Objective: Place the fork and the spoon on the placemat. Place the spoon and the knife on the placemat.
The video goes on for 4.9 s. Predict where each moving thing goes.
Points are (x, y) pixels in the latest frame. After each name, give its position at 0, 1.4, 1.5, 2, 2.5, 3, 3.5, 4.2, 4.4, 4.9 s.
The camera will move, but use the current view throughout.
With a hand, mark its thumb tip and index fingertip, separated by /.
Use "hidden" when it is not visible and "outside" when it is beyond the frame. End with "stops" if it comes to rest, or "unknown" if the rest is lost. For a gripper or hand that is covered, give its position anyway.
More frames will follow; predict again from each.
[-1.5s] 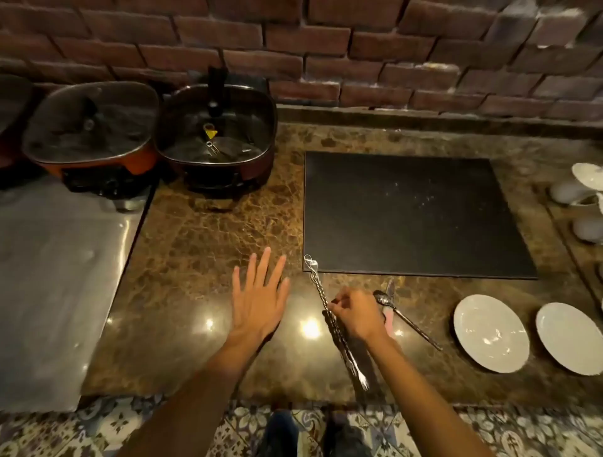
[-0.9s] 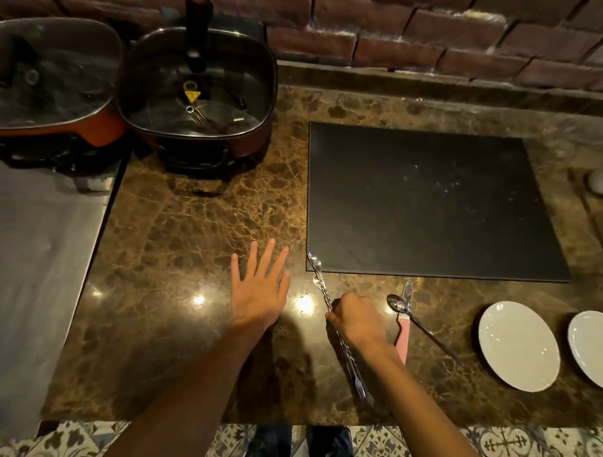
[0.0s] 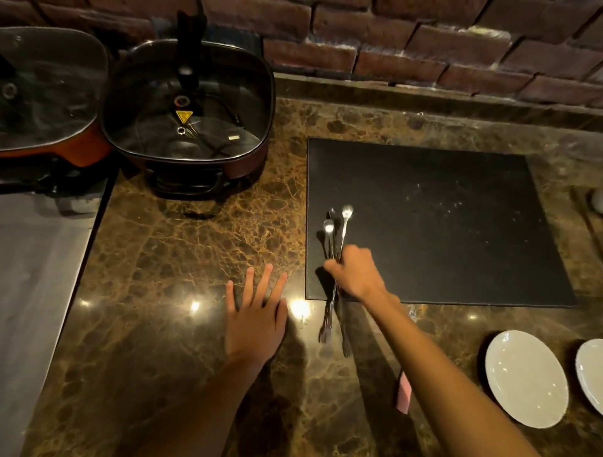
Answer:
long twisted bar spoon with fork end: (337, 271) (326, 234) stops
long twisted bar spoon with fork end: (332, 279) (331, 249) stops
long twisted bar spoon with fork end: (337, 285) (341, 258) stops
metal teaspoon: hidden (423, 354) (423, 357) (422, 355) (436, 267) (431, 247) stops
paring knife with pink handle: (406, 369) (406, 369) (406, 369) (406, 369) (406, 369) (406, 369) (411, 356) (421, 334) (411, 280) (387, 236)
right hand: (331, 264)/(342, 273) (403, 357)/(418, 376) (415, 357)/(420, 366) (434, 369)/(434, 357) (441, 283)/(443, 286) (435, 272)/(439, 274) (401, 376)/(410, 382) (416, 363)/(422, 364) (409, 304)/(412, 307) (387, 254)/(394, 257)

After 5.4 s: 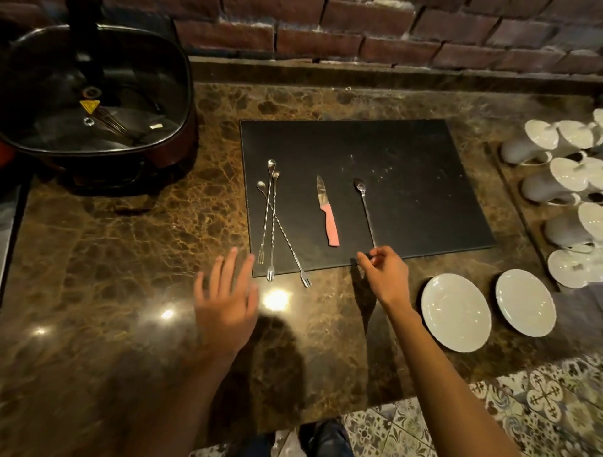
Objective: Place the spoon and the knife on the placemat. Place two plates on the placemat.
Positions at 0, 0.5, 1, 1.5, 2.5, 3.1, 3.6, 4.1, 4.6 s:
white saucer with center ring: (456, 312) (456, 312) (453, 311) (443, 247) (410, 205) stops
small plain white plate: (526, 302) (526, 302) (526, 302) (526, 302) (526, 302) (519, 303) (510, 277) (458, 170) (445, 163)
left hand: (248, 282)/(244, 256) (370, 308)/(372, 283) (372, 309)/(370, 283) (371, 310)/(371, 285) (371, 311)/(366, 286) stops
right hand: (360, 252)/(368, 256) (484, 311)/(493, 321) (482, 318)/(479, 325) (469, 258)/(465, 259) (484, 244)/(481, 247) (544, 314)/(540, 307) (539, 293)/(533, 292) (475, 191)/(472, 187) (459, 181)/(459, 179)

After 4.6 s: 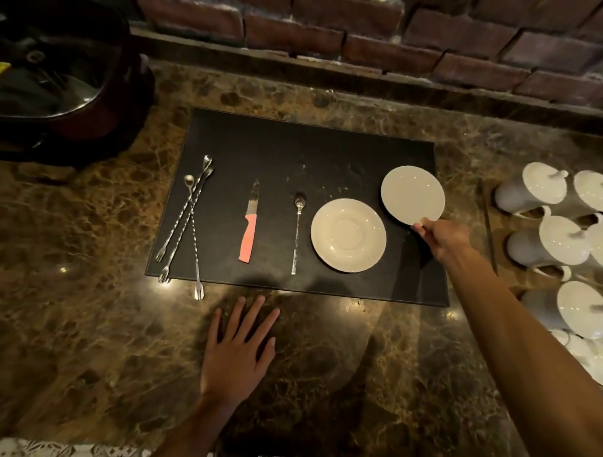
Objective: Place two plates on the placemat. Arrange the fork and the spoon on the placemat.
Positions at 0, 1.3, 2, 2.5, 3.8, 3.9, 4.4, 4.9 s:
long twisted bar spoon with fork end: (194, 236) (194, 236) (194, 236) (194, 236) (198, 239) (200, 239) (204, 230) (202, 228)
left hand: (269, 339)/(272, 310) (186, 304)/(191, 292) (119, 227)/(127, 202) (131, 224)/(137, 202) stops
right hand: (421, 219)/(426, 217) (305, 297)/(298, 297) (206, 249)/(203, 248) (202, 218)/(192, 216) (188, 226)/(200, 230) (189, 228)/(200, 229) (193, 211)/(209, 209) (191, 204)/(201, 198)

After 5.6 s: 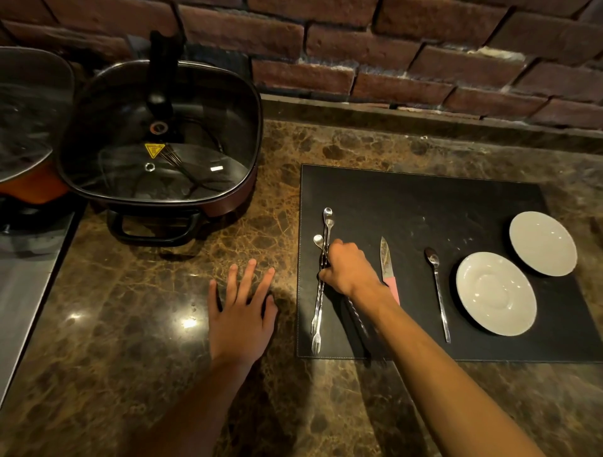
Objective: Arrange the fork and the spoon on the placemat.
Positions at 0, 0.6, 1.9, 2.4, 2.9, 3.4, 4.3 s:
long twisted bar spoon with fork end: (343, 295) (352, 285) (356, 280) stops
right hand: (321, 272)/(334, 256) (346, 254)/(359, 242) (321, 268)/(318, 265) (328, 271)/(331, 266) (320, 262)/(329, 266) (329, 257)/(337, 264) (338, 272)/(336, 264)

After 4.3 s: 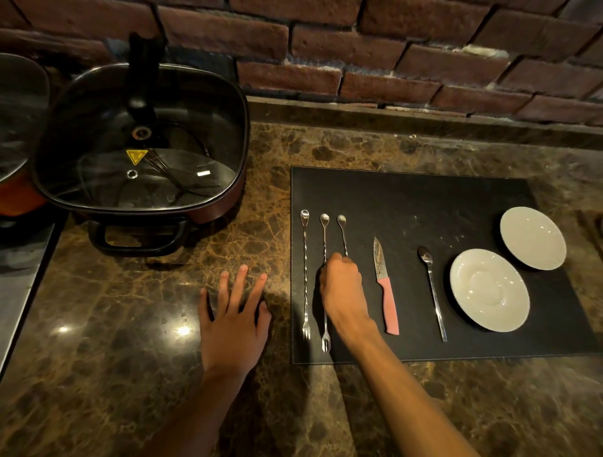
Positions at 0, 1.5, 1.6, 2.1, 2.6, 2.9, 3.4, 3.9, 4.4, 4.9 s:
right hand: (332, 275)/(329, 267) (311, 295)/(301, 276) (312, 294)/(303, 278) (327, 274)/(324, 265) (328, 280)/(324, 270) (329, 280)/(323, 271) (331, 285)/(323, 272) (303, 286)/(306, 285) (307, 301)/(304, 295) (310, 304)/(303, 297)

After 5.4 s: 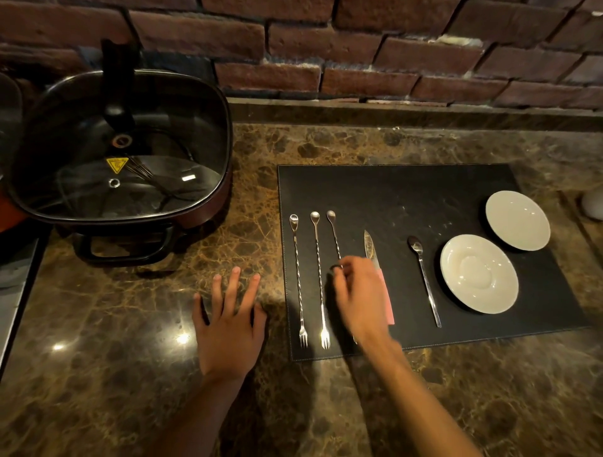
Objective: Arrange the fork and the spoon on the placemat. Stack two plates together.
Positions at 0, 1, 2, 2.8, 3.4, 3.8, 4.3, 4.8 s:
metal teaspoon: (427, 281) (431, 278) (408, 262) (406, 264) (403, 266) (403, 260) stops
left hand: (255, 307)/(250, 275) (252, 304)/(248, 276) (251, 306)/(248, 278) (251, 307)/(246, 279) (249, 307)/(246, 277) (272, 292)/(272, 265) (371, 268)/(368, 242) (510, 239)/(498, 228)
right hand: (337, 269)/(335, 264) (399, 272)/(402, 274) (404, 238)/(405, 250) (410, 265)/(404, 269) (405, 268)/(404, 265) (402, 267)/(410, 254) (461, 267)/(467, 244) (563, 243)/(562, 238)

